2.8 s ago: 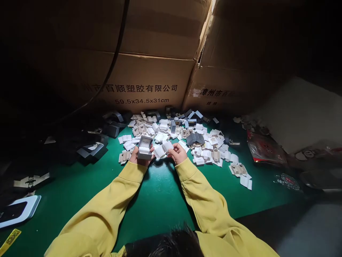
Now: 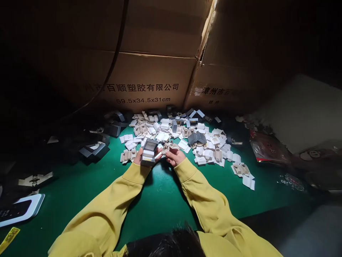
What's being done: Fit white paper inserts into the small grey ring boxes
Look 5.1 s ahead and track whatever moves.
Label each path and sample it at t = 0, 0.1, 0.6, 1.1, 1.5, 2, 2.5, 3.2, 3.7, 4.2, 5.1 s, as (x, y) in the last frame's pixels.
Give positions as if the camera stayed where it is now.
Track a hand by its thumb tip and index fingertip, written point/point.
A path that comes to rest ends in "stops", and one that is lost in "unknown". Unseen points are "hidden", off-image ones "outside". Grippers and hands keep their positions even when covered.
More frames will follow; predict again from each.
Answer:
small grey ring box: (149, 152) (150, 153) (155, 150) (157, 150) (158, 150) (157, 150) stops
white paper insert: (170, 148) (170, 149) (174, 145) (167, 150) (167, 150) (164, 152) (160, 150) stops
left hand: (142, 147)/(153, 144) (144, 148)/(154, 146) (152, 151)/(154, 143) (156, 155)/(156, 142) (158, 156)/(156, 143) (156, 155)/(155, 143) (154, 152)/(153, 142) stops
right hand: (165, 151)/(165, 149) (165, 151)/(164, 149) (166, 150)/(169, 146) (159, 158)/(162, 152) (161, 158)/(162, 152) (160, 159)/(160, 154) (159, 162)/(158, 153) (156, 162)/(156, 155) (158, 163)/(155, 156) stops

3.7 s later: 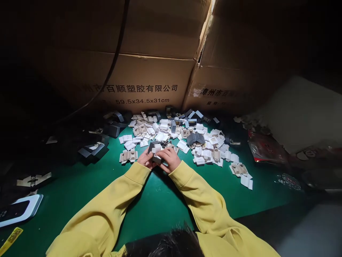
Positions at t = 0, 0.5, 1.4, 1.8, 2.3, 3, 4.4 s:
white paper insert: (158, 150) (157, 151) (158, 151) (157, 151) (163, 153) (164, 155) hidden
right hand: (157, 163)/(154, 156) (157, 161)/(154, 156) (156, 161)/(154, 157) (155, 163)/(152, 159) (160, 156)/(161, 152) (158, 161)/(160, 150) (158, 160)/(158, 157)

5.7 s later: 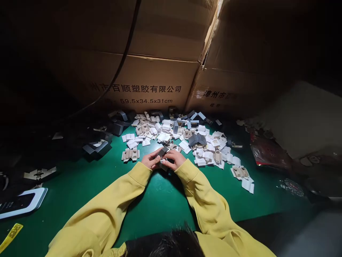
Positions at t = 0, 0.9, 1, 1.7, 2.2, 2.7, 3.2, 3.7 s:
right hand: (161, 163)/(160, 160) (160, 160)/(159, 162) (160, 161)/(158, 162) (160, 160)/(161, 153) (160, 161)/(160, 156) (159, 162)/(160, 161) (160, 161)/(159, 161) (157, 164)/(156, 158)

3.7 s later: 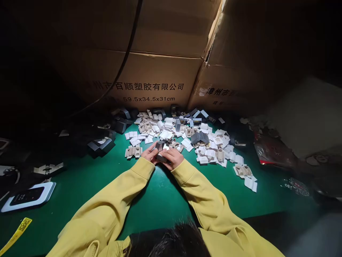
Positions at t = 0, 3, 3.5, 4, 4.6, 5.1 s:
small grey ring box: (160, 151) (168, 162) (170, 159) (210, 130) (201, 129) (201, 129)
left hand: (157, 149)/(158, 141) (160, 162)/(163, 161) (163, 164)/(165, 155) (204, 136)/(208, 124) (177, 137)/(178, 133) (110, 148)/(106, 144)
right hand: (159, 162)/(158, 156) (164, 160)/(166, 160) (164, 157)/(165, 154) (212, 137)/(212, 135) (204, 144)/(199, 147) (176, 150)/(176, 159)

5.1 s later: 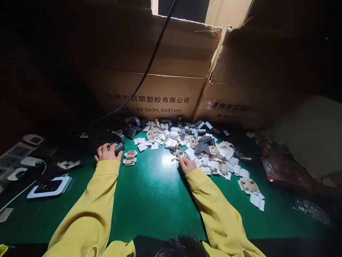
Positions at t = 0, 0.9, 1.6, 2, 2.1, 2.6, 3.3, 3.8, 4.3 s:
small grey ring box: (117, 148) (167, 157) (165, 151) (170, 159) (170, 158) (172, 159) (174, 160) (174, 160) hidden
white paper insert: hidden hidden (190, 151) (191, 155) (191, 156) (173, 158) (172, 164) stops
left hand: (121, 150)/(119, 146) (158, 149)/(167, 148) (159, 147)/(167, 148) (165, 151)/(173, 154) (165, 152)/(174, 155) (169, 153)/(175, 155) stops
right hand: (180, 157)/(180, 167) (166, 166)/(166, 159) (189, 154)/(188, 154) (194, 151)/(192, 153) (195, 151)/(193, 152) (174, 162)/(172, 162) (172, 163)/(172, 166) (173, 165)/(170, 167) (175, 162)/(171, 161)

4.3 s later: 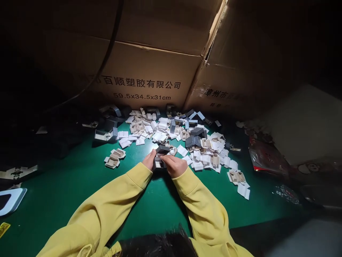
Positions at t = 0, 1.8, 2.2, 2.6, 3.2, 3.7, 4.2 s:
small grey ring box: hidden (157, 154) (157, 154) (159, 155) (165, 158) (166, 160) (167, 161)
white paper insert: (159, 161) (155, 155) (156, 155) (158, 157) (164, 159) (164, 160) (166, 162)
white paper insert: (182, 151) (182, 151) (181, 150) (180, 152) (175, 153) (172, 155) (171, 157)
right hand: (163, 160)/(158, 158) (186, 163)/(186, 159) (186, 162)/(181, 153) (178, 153)/(178, 148) (177, 152)/(177, 148) (174, 154)/(168, 152) (171, 155)/(166, 154)

